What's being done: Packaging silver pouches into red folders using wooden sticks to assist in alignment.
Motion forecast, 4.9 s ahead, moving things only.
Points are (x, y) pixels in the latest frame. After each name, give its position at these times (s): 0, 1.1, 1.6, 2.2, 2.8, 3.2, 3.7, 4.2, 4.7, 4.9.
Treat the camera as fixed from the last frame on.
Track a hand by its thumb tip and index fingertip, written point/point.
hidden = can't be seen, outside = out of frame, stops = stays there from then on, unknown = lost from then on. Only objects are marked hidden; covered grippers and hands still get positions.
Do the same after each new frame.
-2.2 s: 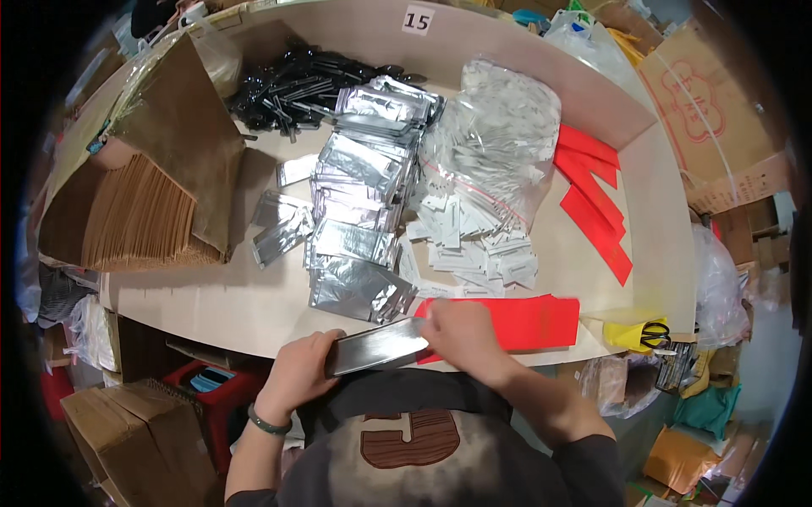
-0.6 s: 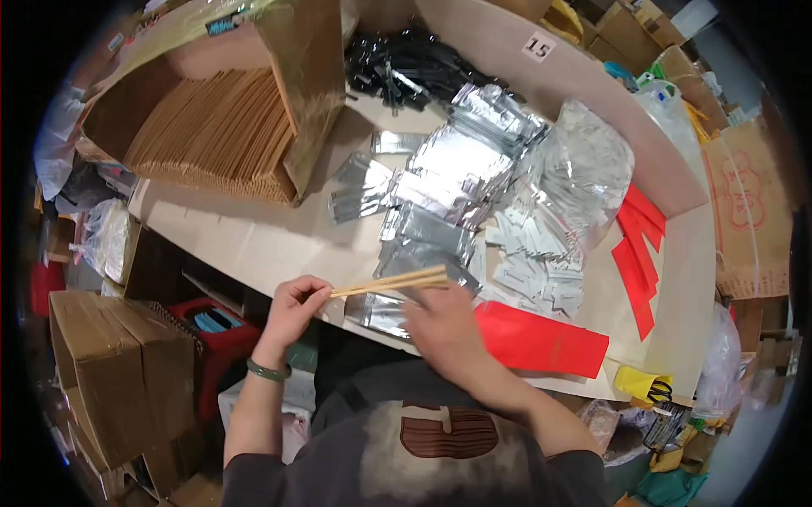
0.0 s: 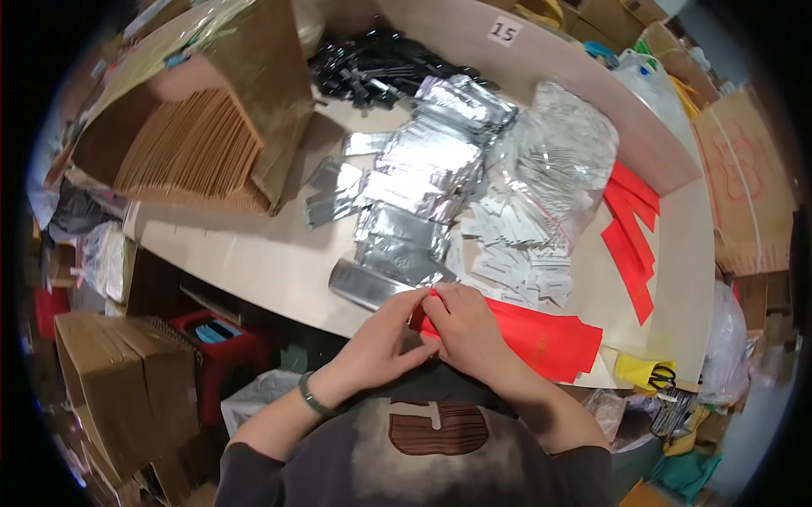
metal guide scoop: (368, 286) (398, 344) (391, 321) (362, 305) (362, 305) (362, 305) (362, 305) (362, 305) (368, 280) (404, 302)
red paper sleeve: (527, 340) (628, 241) stops
red paper sleeve: hidden (545, 325) (529, 293) (474, 324) (474, 324) (474, 324) (474, 324) (497, 324) (524, 328) (559, 306)
pair of wooden chopsticks: hidden hidden hidden hidden hidden (174, 211) (286, 224) (353, 309) hidden hidden
silver foil pouch: hidden hidden hidden hidden hidden hidden (434, 168) (370, 302) (398, 297) hidden
left hand: (418, 332)/(421, 291) (376, 353)/(394, 314) (369, 341)/(382, 297) (218, 165)/(214, 155) (220, 184)/(221, 172) (206, 260)/(214, 249) (272, 285)/(282, 276) (306, 305)/(299, 308) (400, 318)/(402, 272) (380, 321)/(376, 289)
right hand: (427, 334)/(432, 310) (440, 322)/(453, 325) (432, 312)/(440, 311) (511, 246)/(512, 239) (512, 219)/(511, 208) (441, 249)/(441, 242) (444, 202)/(444, 196) (421, 337)/(426, 312) (425, 325)/(424, 294) (489, 309)/(508, 304)

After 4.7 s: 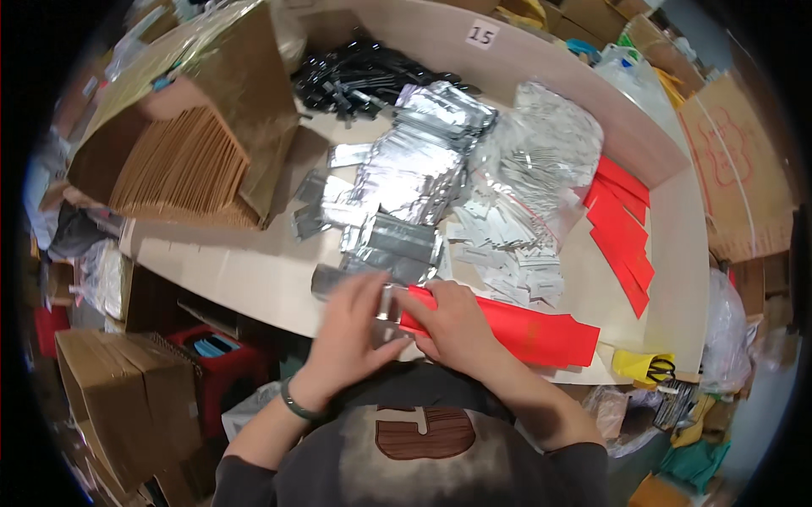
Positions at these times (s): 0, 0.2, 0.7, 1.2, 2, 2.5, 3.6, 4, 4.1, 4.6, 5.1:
metal guide scoop: (355, 289) (394, 308) (405, 286) (387, 319) (361, 316) (361, 316) (408, 272) (382, 334) (387, 329) (363, 323) (363, 323)
red paper sleeve: (514, 330) (550, 305) (620, 253) (620, 253) (620, 253) (620, 253) hidden hidden hidden hidden hidden
red paper sleeve: hidden hidden (540, 335) (505, 325) (505, 325) (507, 331) (615, 278) stops
red paper sleeve: hidden hidden hidden hidden hidden hidden (537, 333) (509, 325) (497, 328) stops
silver foil pouch: hidden hidden hidden hidden (363, 273) (377, 318) hidden hidden hidden hidden hidden
left hand: (390, 325)/(389, 279) (371, 329)/(366, 297) (394, 347)/(391, 317) (385, 342)/(393, 292) (198, 189)/(199, 184) (349, 317)/(349, 307) (390, 314)/(384, 286) (380, 353)/(389, 311) (382, 339)/(389, 297) (219, 195)/(219, 191) (195, 231)/(206, 230)
right hand: (416, 331)/(413, 299) (480, 312)/(499, 306) (448, 337)/(475, 328) (432, 284)/(437, 277) (381, 283)/(379, 272) (409, 349)/(413, 325) (455, 329)/(476, 325) (413, 314)/(426, 313) (432, 260)/(442, 261) (402, 253)/(407, 249) (403, 261)/(406, 253)

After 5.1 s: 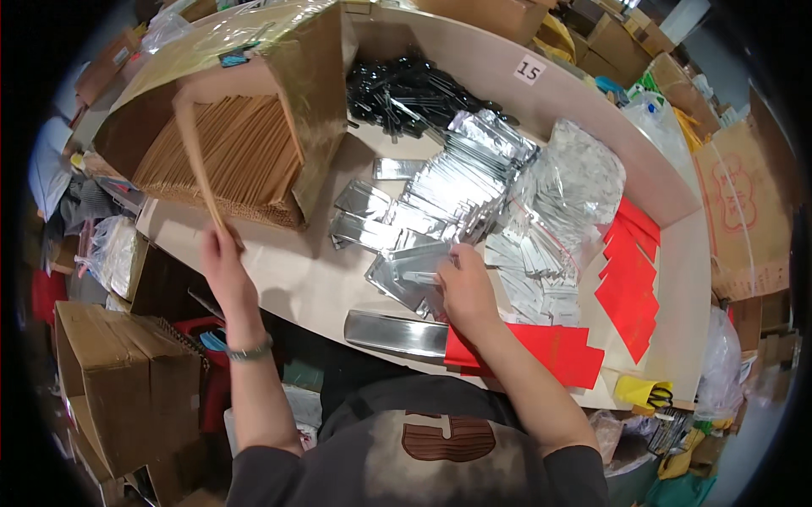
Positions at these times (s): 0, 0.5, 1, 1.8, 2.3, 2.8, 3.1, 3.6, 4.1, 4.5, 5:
metal guide scoop: (397, 335) (397, 335) (397, 335) (508, 384) (431, 353) (422, 335) (401, 338) (401, 338) (401, 338) (401, 338) (413, 324)
red paper sleeve: (523, 349) (523, 349) (524, 352) (636, 301) stops
red paper sleeve: hidden hidden hidden (551, 356) (540, 359) (508, 351) (513, 352) (524, 355) (539, 359) (529, 355) (541, 355)
pair of wooden chopsticks: (200, 171) (355, 265) (420, 334) hidden hidden hidden hidden hidden hidden hidden hidden
silver foil pouch: (416, 264) (391, 293) (419, 339) hidden hidden hidden hidden hidden hidden hidden hidden
left hand: (232, 225)/(243, 226) (311, 310)/(314, 305) (398, 336)/(397, 329) (453, 404)/(474, 370) (395, 364)/(404, 330) (399, 309)/(396, 274) (283, 188)/(277, 178) (293, 182)/(294, 186) (237, 178)/(237, 171) (366, 327)/(366, 319) (415, 345)/(423, 303)
right hand: (437, 281)/(441, 274) (411, 306)/(404, 292) (434, 363)/(441, 342) (494, 378)/(502, 348) (464, 345)/(475, 347) (524, 303)/(533, 292) (524, 274)/(524, 262) (472, 255)/(471, 251) (436, 335)/(441, 317) (440, 366)/(449, 344) (446, 357)/(440, 335)

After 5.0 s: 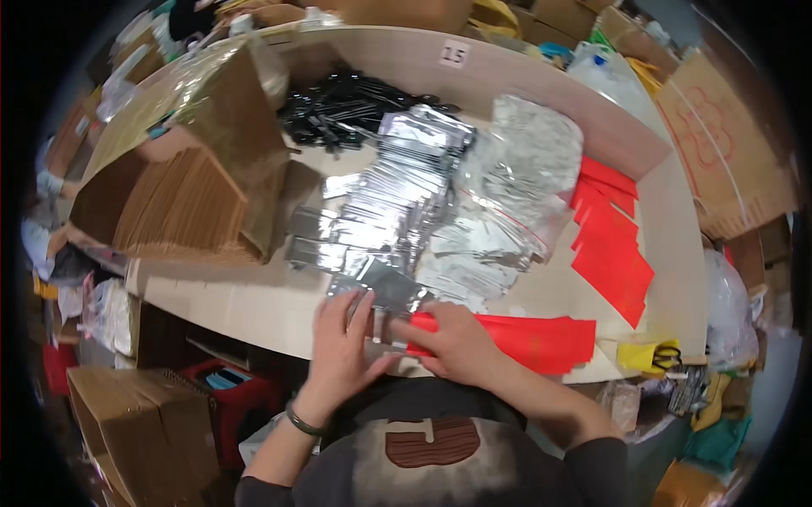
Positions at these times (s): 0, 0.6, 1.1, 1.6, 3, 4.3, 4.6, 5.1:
metal guide scoop: (378, 330) (463, 340) (386, 340) (365, 337) (365, 337) (489, 382) (412, 267) (394, 345)
red paper sleeve: (514, 340) (611, 264) (611, 264) (611, 264) (611, 264) hidden hidden hidden
red paper sleeve: hidden (541, 340) (515, 327) (482, 327) (483, 334) (613, 263) stops
red paper sleeve: hidden hidden hidden hidden hidden (545, 339) (534, 334) (503, 335)
left hand: (387, 349)/(383, 307) (424, 380)/(419, 358) (366, 360)/(373, 321) (254, 239)/(240, 222) (359, 335)/(357, 326) (439, 403)/(448, 376) (398, 315)/(389, 290) (387, 360)/(393, 314)
right hand: (420, 357)/(407, 336) (456, 358)/(469, 335) (427, 333)/(435, 332) (488, 287)/(498, 284) (416, 359)/(420, 337) (475, 370)/(479, 336) (452, 341)/(475, 341) (447, 303)/(453, 296)

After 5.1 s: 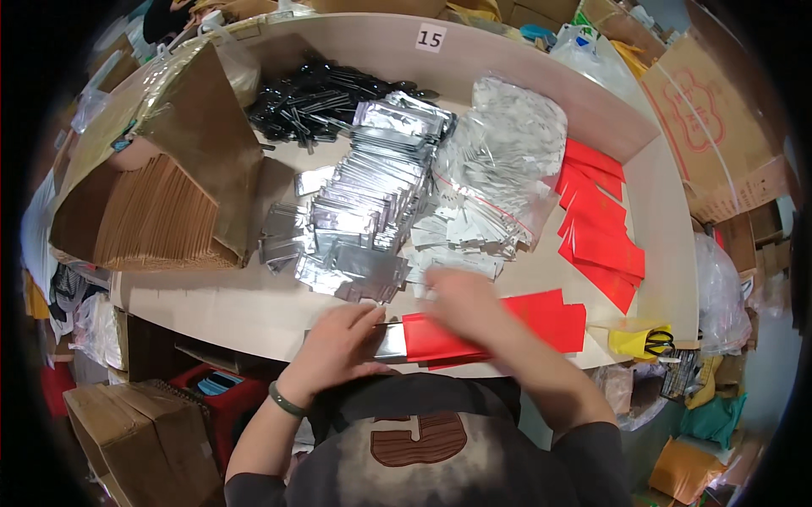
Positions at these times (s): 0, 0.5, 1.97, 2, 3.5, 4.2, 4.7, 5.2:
metal guide scoop: (381, 342) (345, 335) stops
red paper sleeve: (488, 327) (488, 327) (501, 330) (501, 331) (603, 276) stops
red paper sleeve: hidden hidden hidden hidden (466, 343) (466, 343) (466, 343) (472, 319)
pair of wooden chopsticks: hidden hidden hidden hidden hidden hidden (276, 276) (378, 334)
silver foil pouch: hidden hidden hidden hidden hidden hidden (344, 295) (377, 329)
small white packet: hidden hidden hidden hidden (456, 273) (336, 244) hidden hidden
left hand: (375, 356)/(379, 309) (203, 242)/(203, 245) (366, 333)/(364, 315) (383, 339)/(378, 316) (268, 302)/(262, 271) (178, 235)/(175, 223) (257, 334)/(261, 333) (358, 337)/(356, 328)
right hand: (433, 295)/(439, 288) (378, 271)/(375, 264) (409, 351)/(409, 327) (405, 352)/(404, 327) (466, 281)/(468, 269) (357, 261)/(359, 251) (365, 302)/(371, 292) (405, 359)/(406, 336)

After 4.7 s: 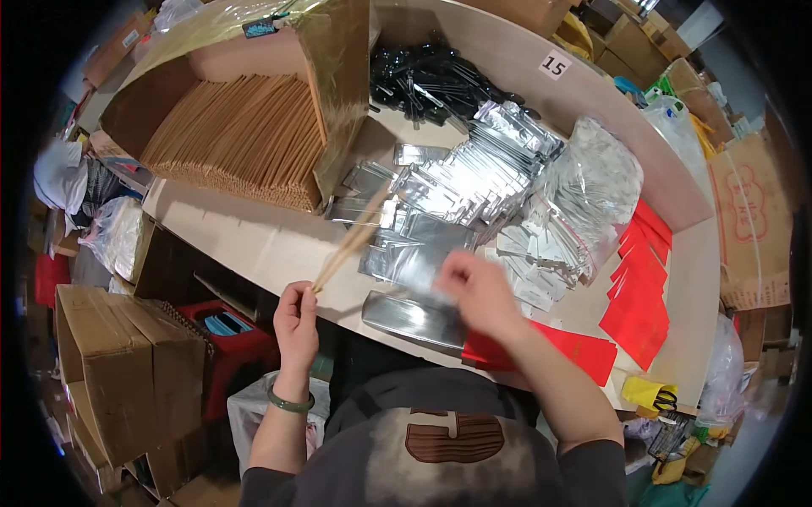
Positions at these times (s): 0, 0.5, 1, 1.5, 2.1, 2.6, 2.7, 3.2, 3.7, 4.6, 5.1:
metal guide scoop: (414, 321) (414, 321) (438, 327) (474, 293) (473, 267) (510, 264) (512, 256) (520, 343) (465, 305) (413, 324) (413, 324)
red paper sleeve: (543, 351) (543, 330) (554, 317) (639, 275) stops
red paper sleeve: hidden hidden hidden (548, 298) (535, 297) (578, 311) (582, 312) (597, 339) (584, 343) (539, 341) (539, 341)
pair of wooden chopsticks: (353, 236) (441, 323) hidden hidden hidden hidden hidden hidden hidden hidden hidden
silver foil pouch: (421, 275) (441, 317) hidden hidden hidden hidden hidden hidden hidden hidden hidden
small white packet: hidden hidden hidden hidden hidden hidden hidden hidden hidden (533, 286) (499, 261)
left hand: (313, 288)/(317, 288) (420, 320)/(422, 310) (412, 327)/(423, 302) (460, 343)/(457, 318) (482, 299)/(474, 291) (511, 299)/(506, 291) (515, 291)/(511, 287) (491, 386)/(491, 368) (432, 339)/(426, 307) (283, 159)/(278, 147) (275, 163)/(276, 153)
right hand: (440, 288)/(449, 280) (457, 354)/(468, 331) (469, 352)/(477, 337) (521, 329)/(531, 313) (566, 271)/(572, 262) (518, 299)/(531, 288) (516, 298)/(528, 287) (529, 373)/(533, 339) (495, 347)/(512, 351) (539, 287)/(544, 280) (507, 278)/(513, 268)

